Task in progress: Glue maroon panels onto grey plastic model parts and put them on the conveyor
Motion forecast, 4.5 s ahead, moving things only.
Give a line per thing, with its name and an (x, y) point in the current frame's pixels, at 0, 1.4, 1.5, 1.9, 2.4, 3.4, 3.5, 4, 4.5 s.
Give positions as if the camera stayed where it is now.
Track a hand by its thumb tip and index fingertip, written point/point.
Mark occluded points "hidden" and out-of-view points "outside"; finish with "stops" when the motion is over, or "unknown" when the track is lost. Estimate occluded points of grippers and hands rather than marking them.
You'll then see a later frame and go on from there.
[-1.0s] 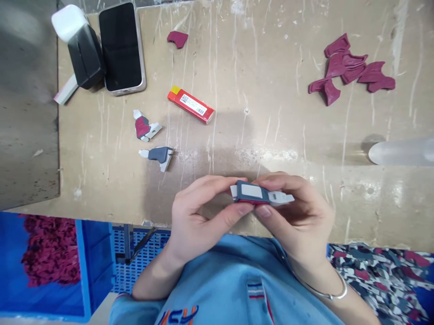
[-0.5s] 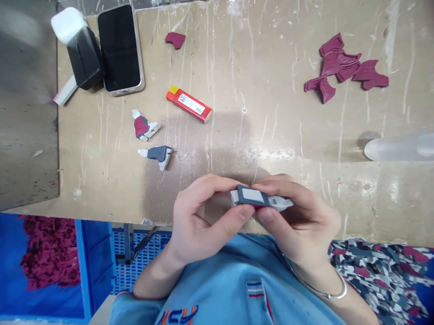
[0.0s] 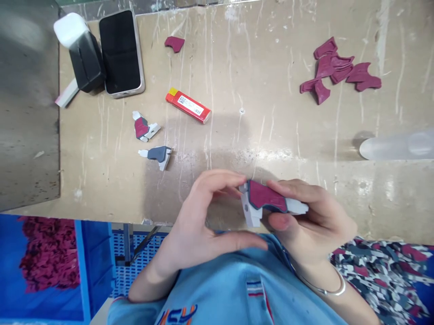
grey model part with maroon panel: (268, 200) (255, 232) (255, 232) (250, 235) (246, 239) (251, 199) (251, 198) (260, 205) (253, 200)
left hand: (269, 245)/(249, 182) (264, 238)/(222, 221) (264, 240)/(222, 219) (261, 250)/(224, 213) (230, 244)/(228, 222) (263, 246)/(267, 174) (264, 239)/(265, 173) (259, 224)/(276, 178) (249, 218)/(276, 176)
right hand: (264, 217)/(274, 180) (255, 242)/(250, 223) (253, 245)/(251, 223) (236, 257)/(244, 234) (230, 251)/(239, 239) (249, 206)/(267, 208) (247, 206)/(267, 203) (246, 210)/(255, 172) (261, 214)/(254, 179)

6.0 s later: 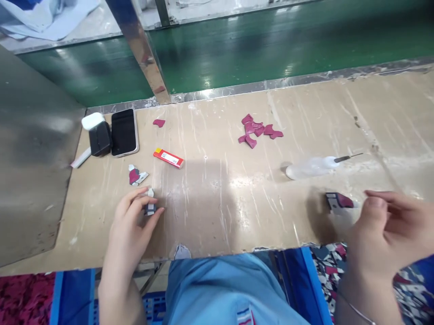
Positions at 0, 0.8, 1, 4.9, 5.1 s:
grey plastic model part: (149, 203) (197, 217) (207, 219) (202, 209) (203, 210)
translucent glue bottle: (313, 167) (278, 184) (245, 201) (286, 220) (298, 203)
left hand: (160, 205)/(158, 203) (211, 238)/(205, 198) (223, 235)/(217, 201) (212, 224)/(212, 189) (210, 224)/(209, 189)
right hand: (359, 196)/(352, 189) (287, 171)/(260, 179) (254, 179)/(231, 192) (257, 242)/(244, 235) (300, 190)/(269, 185)

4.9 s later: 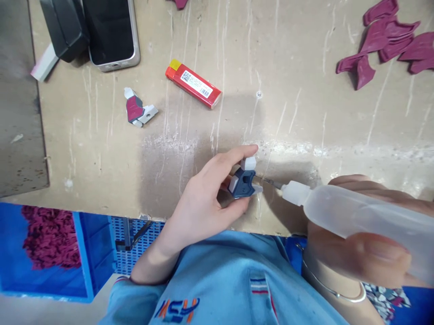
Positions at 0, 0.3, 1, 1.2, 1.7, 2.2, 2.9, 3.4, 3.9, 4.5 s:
grey plastic model part: (243, 181) (242, 182) (236, 183) (239, 183) (240, 180) (240, 179) (239, 184) (234, 184) (267, 195) (274, 201)
translucent glue bottle: (366, 217) (419, 200) outside stops
maroon panel: hidden hidden (359, 61) (336, 101) (262, 180) (253, 184) (239, 191) (232, 190) (261, 210) (274, 215)
left hand: (243, 197)/(263, 150) (240, 196)/(258, 151) (235, 192)/(248, 156) (238, 195)/(250, 156) (241, 194)/(249, 150) (241, 193)/(249, 148) (246, 200)/(243, 147) (243, 200)/(238, 155) (259, 207)/(248, 176) (274, 208)/(279, 194)
right hand: (313, 236)/(286, 219) outside/(387, 163) (369, 94)/(344, 63) (340, 112)/(321, 103) (281, 189)/(262, 191) unknown

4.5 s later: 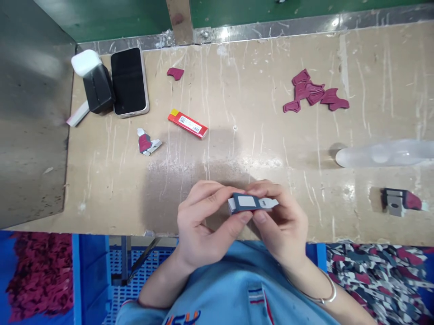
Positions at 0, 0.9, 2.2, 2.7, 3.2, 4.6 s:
grey plastic model part: (250, 202) (263, 222) (353, 193) (361, 192) (375, 192) (414, 208)
translucent glue bottle: (385, 154) (385, 154) (385, 154) (385, 154) (385, 154) (311, 193)
maroon panel: (248, 211) (257, 212) (359, 193) (367, 191) (384, 191) (423, 209)
grey plastic model part: hidden hidden hidden outside (270, 144) (227, 188)
left hand: (251, 208)/(251, 197) (243, 216)/(251, 208) unknown
right hand: (253, 208)/(246, 199) (253, 242)/(249, 211) (376, 211)/(390, 203) (362, 203)/(362, 193) (367, 199)/(371, 196) (304, 197)/(297, 183)

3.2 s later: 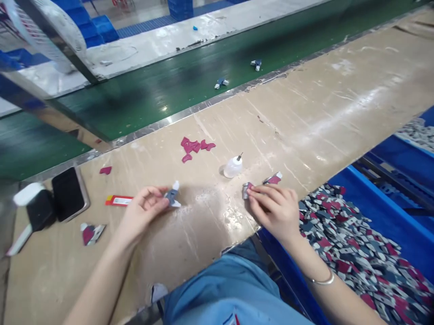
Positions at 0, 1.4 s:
grey plastic model part: (248, 190) (222, 207)
translucent glue bottle: (233, 167) (202, 216)
maroon panel: (250, 188) (223, 206)
grey plastic model part: (172, 196) (170, 237)
left hand: (168, 196)/(160, 198) (179, 243)/(168, 217)
right hand: (250, 196)/(246, 194) (190, 224)/(200, 211)

